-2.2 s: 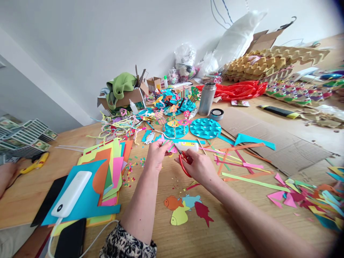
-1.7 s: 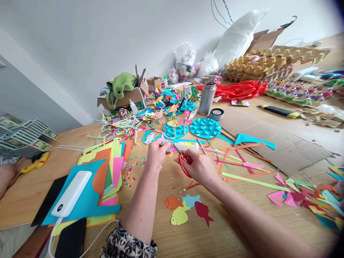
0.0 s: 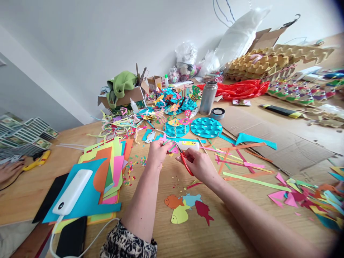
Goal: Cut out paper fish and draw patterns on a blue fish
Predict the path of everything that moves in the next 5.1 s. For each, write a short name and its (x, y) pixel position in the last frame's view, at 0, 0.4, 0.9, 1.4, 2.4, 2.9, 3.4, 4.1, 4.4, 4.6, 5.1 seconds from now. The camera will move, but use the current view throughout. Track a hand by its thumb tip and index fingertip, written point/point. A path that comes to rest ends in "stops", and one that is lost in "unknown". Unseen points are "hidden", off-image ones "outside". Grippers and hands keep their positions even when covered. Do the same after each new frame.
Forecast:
red-handled scissors: (183, 157) (183, 157) (182, 156) (183, 157) (184, 157) (183, 157) (182, 157) (184, 156) (188, 154) (186, 154) (190, 149)
pink striped paper fish: (170, 145) (170, 145) (171, 144) (171, 145) (171, 145) (171, 144) (171, 145) (171, 145) (174, 147) (174, 147) (178, 147)
left hand: (174, 142)/(174, 145) (173, 143)/(174, 145) (175, 142)/(174, 147) (176, 144)/(175, 149) (176, 142)/(175, 144) (176, 142)/(173, 144) (177, 143)/(173, 146) (175, 141)/(173, 145) (178, 144)/(176, 145) (178, 144)/(176, 145) (183, 146)/(182, 146)
right hand: (177, 156)/(187, 162) (178, 157)/(187, 161) (177, 156)/(187, 162) (177, 156)/(187, 162) (179, 156)/(189, 161) (177, 157)/(188, 161) (177, 157)/(188, 162) (180, 154)/(188, 160) (179, 153)/(187, 154) (179, 153)/(185, 156) (181, 152)/(187, 151)

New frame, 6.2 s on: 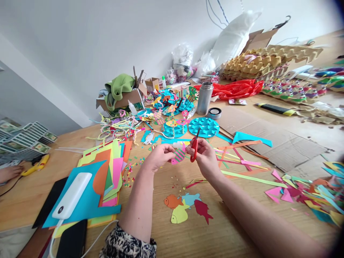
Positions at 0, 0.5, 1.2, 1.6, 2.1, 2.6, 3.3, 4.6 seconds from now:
red-handled scissors: (195, 145) (195, 146) (184, 154) (181, 156) stops
pink striped paper fish: (179, 153) (178, 146) (166, 142) stops
left hand: (177, 157)/(176, 154) (178, 142)/(176, 142) (169, 142)/(165, 142) (171, 143)/(167, 141) (170, 142)/(167, 140) (174, 144)/(167, 139) stops
right hand: (185, 148)/(193, 145) (185, 148)/(192, 144) (176, 154)/(185, 157) (174, 157)/(184, 160) stops

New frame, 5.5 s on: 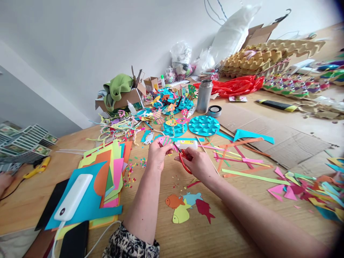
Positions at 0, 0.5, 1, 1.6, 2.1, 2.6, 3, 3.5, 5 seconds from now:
left hand: (174, 144)/(169, 138) (174, 143)/(169, 140) (173, 143)/(170, 143) (174, 143)/(171, 145) (175, 144)/(173, 145) (175, 144)/(173, 145) (175, 143)/(173, 144) (173, 141)/(170, 144) (175, 143)/(174, 146)

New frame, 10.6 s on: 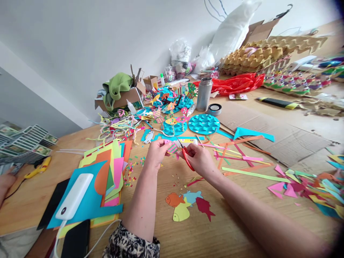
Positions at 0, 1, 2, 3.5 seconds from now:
red-handled scissors: (185, 153) (190, 147) stops
pink striped paper fish: (173, 148) (178, 155) (182, 154) (180, 151)
left hand: (174, 142)/(173, 144) (181, 148)/(179, 155) (184, 147)/(183, 151) (180, 145)/(177, 151)
right hand: (179, 151)/(188, 156) (179, 150)/(186, 146) stops

